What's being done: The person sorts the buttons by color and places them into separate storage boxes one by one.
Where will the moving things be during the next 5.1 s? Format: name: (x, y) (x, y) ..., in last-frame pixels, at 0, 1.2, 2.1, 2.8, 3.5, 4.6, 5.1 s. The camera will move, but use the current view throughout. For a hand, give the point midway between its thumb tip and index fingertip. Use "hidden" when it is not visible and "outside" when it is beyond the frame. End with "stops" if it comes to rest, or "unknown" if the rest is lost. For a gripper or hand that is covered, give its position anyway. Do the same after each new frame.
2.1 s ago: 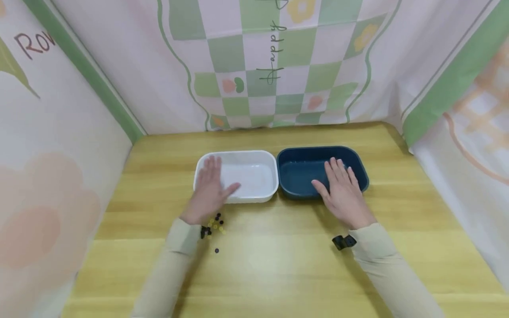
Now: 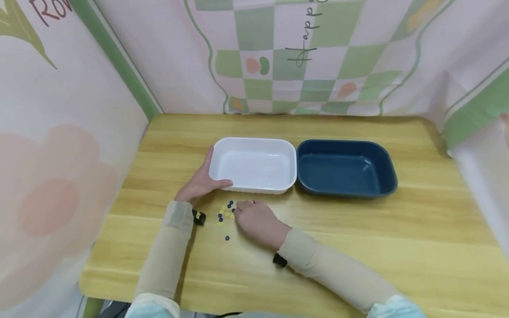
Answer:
small yellow button: hidden (285, 153) (282, 153) (271, 174) stops
right hand: (249, 218) (297, 156) (295, 156) (291, 159) (271, 176) (242, 219) (244, 223)

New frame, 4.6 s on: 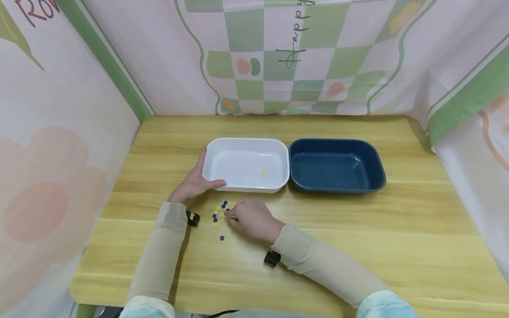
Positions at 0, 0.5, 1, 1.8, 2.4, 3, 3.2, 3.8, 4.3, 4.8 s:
small yellow button: hidden hidden hidden (228, 217) hidden hidden hidden (246, 175) (267, 157) (270, 154)
right hand: (236, 217) (238, 222) (240, 222) (243, 220) (242, 220) (243, 218) (241, 216) (257, 176) (278, 157) (281, 156)

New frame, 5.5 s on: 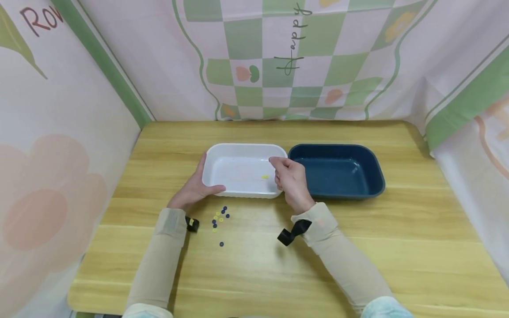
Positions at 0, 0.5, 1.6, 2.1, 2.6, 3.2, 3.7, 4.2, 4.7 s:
small yellow button: (221, 220) (221, 220) (221, 220) hidden hidden hidden hidden hidden (229, 207)
right hand: (280, 159) (268, 167) (232, 222) (238, 227) (236, 229) (236, 229) (235, 227) (237, 223) (242, 207)

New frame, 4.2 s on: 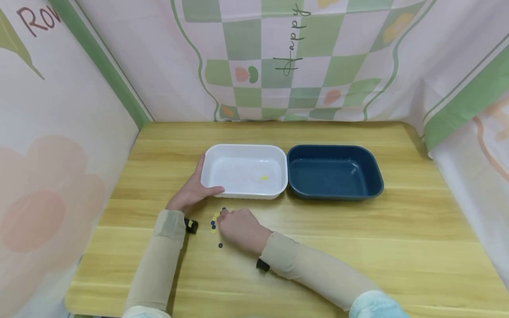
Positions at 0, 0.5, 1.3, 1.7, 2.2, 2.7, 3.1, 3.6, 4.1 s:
small yellow button: hidden (228, 207) (263, 160) (267, 158) (271, 155) (272, 154) (274, 153) hidden hidden
right hand: (236, 224) (240, 207) (275, 162) (279, 159) (282, 157) (283, 156) (285, 155) (285, 155) (258, 174)

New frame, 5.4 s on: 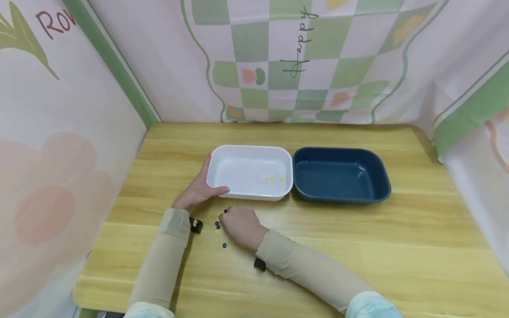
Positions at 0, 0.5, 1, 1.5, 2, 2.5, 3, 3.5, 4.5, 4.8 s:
small yellow button: (220, 216) hidden hidden hidden hidden (230, 189) (258, 165) (267, 159) stops
right hand: (237, 221) (237, 222) (236, 223) (238, 222) (236, 219) (242, 190) (269, 168) (278, 162) stops

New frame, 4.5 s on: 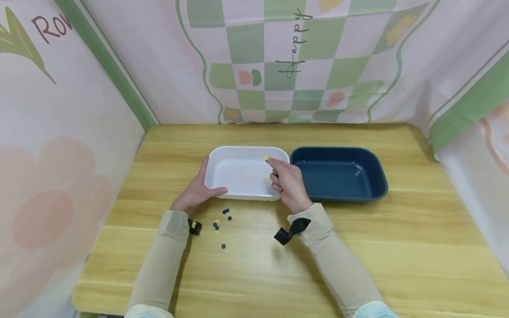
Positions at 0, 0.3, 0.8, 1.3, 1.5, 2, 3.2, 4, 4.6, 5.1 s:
small yellow button: (266, 158) (266, 159) (257, 180) stops
small yellow button: (217, 221) (217, 221) (217, 221) (217, 221) hidden hidden hidden hidden hidden (235, 202)
right hand: (277, 160) (278, 160) (274, 162) (233, 217) (228, 224) (234, 226) (242, 225) (242, 221) (243, 219) (247, 203)

